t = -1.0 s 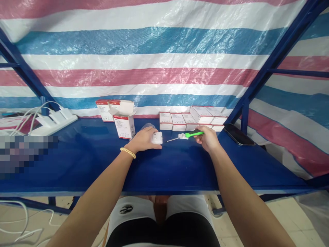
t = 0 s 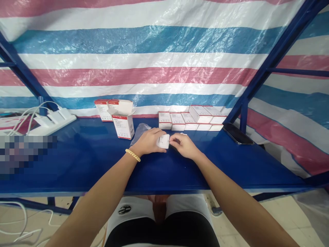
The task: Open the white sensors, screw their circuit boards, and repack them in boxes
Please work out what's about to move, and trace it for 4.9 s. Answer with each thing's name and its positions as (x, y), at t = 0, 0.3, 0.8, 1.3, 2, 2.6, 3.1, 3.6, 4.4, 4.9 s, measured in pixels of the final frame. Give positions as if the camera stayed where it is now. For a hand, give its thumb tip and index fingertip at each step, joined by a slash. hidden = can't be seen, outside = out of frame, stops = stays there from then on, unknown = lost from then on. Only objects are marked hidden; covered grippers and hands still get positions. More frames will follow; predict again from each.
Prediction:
green and black screwdriver: (174, 144) (175, 144) (175, 146) (175, 146) (173, 145) (171, 144) (197, 132) stops
white sensor base with red circuit board: (163, 143) (164, 142) (163, 142) (163, 143) (165, 146) (160, 137) (162, 138) (171, 146) (172, 148) (172, 148)
white sensor cover: (164, 139) (164, 138) (164, 138) (164, 138) (165, 142) (160, 133) (162, 135) (170, 142) (170, 135) (167, 138)
left hand: (165, 151)/(167, 135) (166, 151)/(166, 135) (165, 151)/(166, 135) (165, 153)/(166, 136) (163, 150)/(164, 138) (161, 142)/(160, 132) (165, 144)/(162, 131) (170, 152)/(171, 139) (168, 141)/(167, 131) (160, 129)/(156, 123)
right hand: (171, 141)/(171, 143) (170, 141)/(171, 142) (177, 136)/(179, 139) (193, 131)/(192, 130) (168, 151)/(164, 138) (172, 146)/(171, 145) (196, 131)/(193, 130) (172, 147)/(170, 136) (172, 140)/(172, 132) (175, 129)/(178, 128)

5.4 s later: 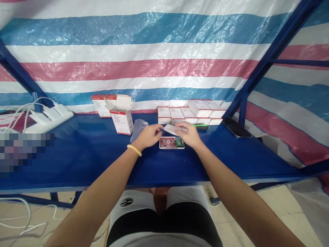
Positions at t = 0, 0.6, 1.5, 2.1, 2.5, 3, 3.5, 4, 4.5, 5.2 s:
green and black screwdriver: (199, 126) (199, 126) (199, 126) (199, 126) (199, 126) (195, 126) (208, 122) (226, 117) (171, 109) (170, 117)
white sensor cover: (173, 130) (172, 129) (166, 127) stops
left hand: (160, 132)/(163, 129) (157, 133)/(164, 129) (159, 139)/(159, 140) (165, 145)/(165, 136) (167, 152)/(165, 141) (163, 151)/(165, 138) (163, 151)/(164, 139) (164, 150)/(165, 140) (166, 154)/(165, 140) (166, 155)/(166, 141)
right hand: (174, 129)/(174, 128) (181, 129)/(179, 129) (174, 149)/(173, 137) (175, 152)/(172, 137) (176, 151)/(173, 138) (206, 127)/(205, 120) unknown

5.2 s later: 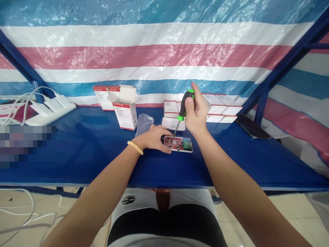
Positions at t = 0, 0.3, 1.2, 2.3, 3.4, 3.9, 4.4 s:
green and black screwdriver: (182, 113) (179, 115) (182, 113) (175, 115) (180, 113) stops
right hand: (190, 101)/(190, 81) (183, 105)/(178, 88) (176, 105)/(187, 87) (175, 104)/(172, 91) (175, 105)/(183, 86) (174, 106)/(181, 86) (178, 106)/(184, 85)

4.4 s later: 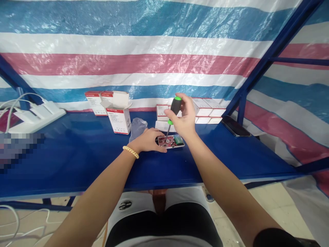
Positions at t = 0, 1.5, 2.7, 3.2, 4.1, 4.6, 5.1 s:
green and black screwdriver: (172, 117) (172, 116) (172, 115) (174, 115) (176, 115) (175, 115) (195, 109)
left hand: (168, 152)/(165, 138) (168, 152)/(165, 138) (168, 153)/(166, 138) (167, 148)/(167, 137) (167, 143)/(165, 144) (168, 142)/(165, 144) (160, 127)/(159, 128)
right hand: (169, 111)/(173, 91) (173, 107)/(174, 91) (169, 109)/(176, 88) (171, 108)/(176, 87) (174, 105)/(178, 87) (170, 109)/(176, 85) (185, 99)/(186, 89)

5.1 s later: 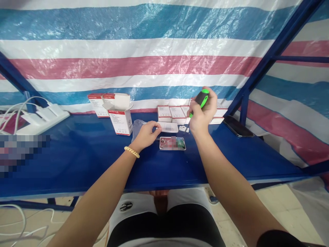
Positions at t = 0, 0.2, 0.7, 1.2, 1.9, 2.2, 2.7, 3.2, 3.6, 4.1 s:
green and black screwdriver: (195, 110) (175, 121) (165, 125) (190, 120) (202, 122) (204, 127) (207, 131) stops
left hand: (161, 128)/(160, 129) (160, 123)/(158, 125) (159, 124)/(160, 125) (160, 123)/(160, 127) (162, 130)/(161, 133) (163, 133)/(162, 133) (166, 153)/(167, 136) (167, 152)/(165, 138) (166, 154)/(163, 142) (164, 154)/(165, 142)
right hand: (185, 100)/(186, 90) (168, 120)/(167, 118) (159, 127)/(159, 125) (186, 124)/(191, 125) (196, 125)/(198, 122) (200, 129)/(199, 126) (188, 124)/(187, 120) (177, 151)/(174, 137) (178, 151)/(174, 139) (177, 154)/(177, 141)

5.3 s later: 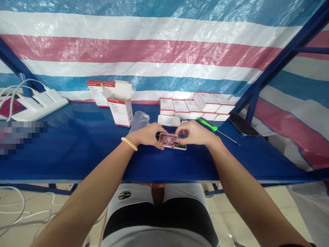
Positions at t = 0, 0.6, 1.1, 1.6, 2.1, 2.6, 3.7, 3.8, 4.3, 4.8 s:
small green circuit module: (182, 143) (181, 139) (180, 138) (179, 136) (179, 134) (186, 132) (187, 133) (188, 133) (186, 134) (186, 132)
left hand: (164, 150)/(169, 135) (165, 150)/(168, 134) (164, 149)/(166, 136) (167, 149)/(165, 136) (166, 149)/(165, 135) (165, 148)/(164, 135) (166, 146)/(172, 129) (165, 146)/(172, 129) (167, 148)/(172, 132) (167, 147)/(171, 131)
right hand: (178, 141)/(178, 138) (180, 145)/(178, 136) (180, 143)/(178, 136) (179, 142)/(173, 133) (179, 141)/(174, 130) (183, 139)/(178, 130) (187, 138)/(183, 138) (187, 137)/(185, 139) (180, 140)/(186, 139) (177, 136)/(176, 137)

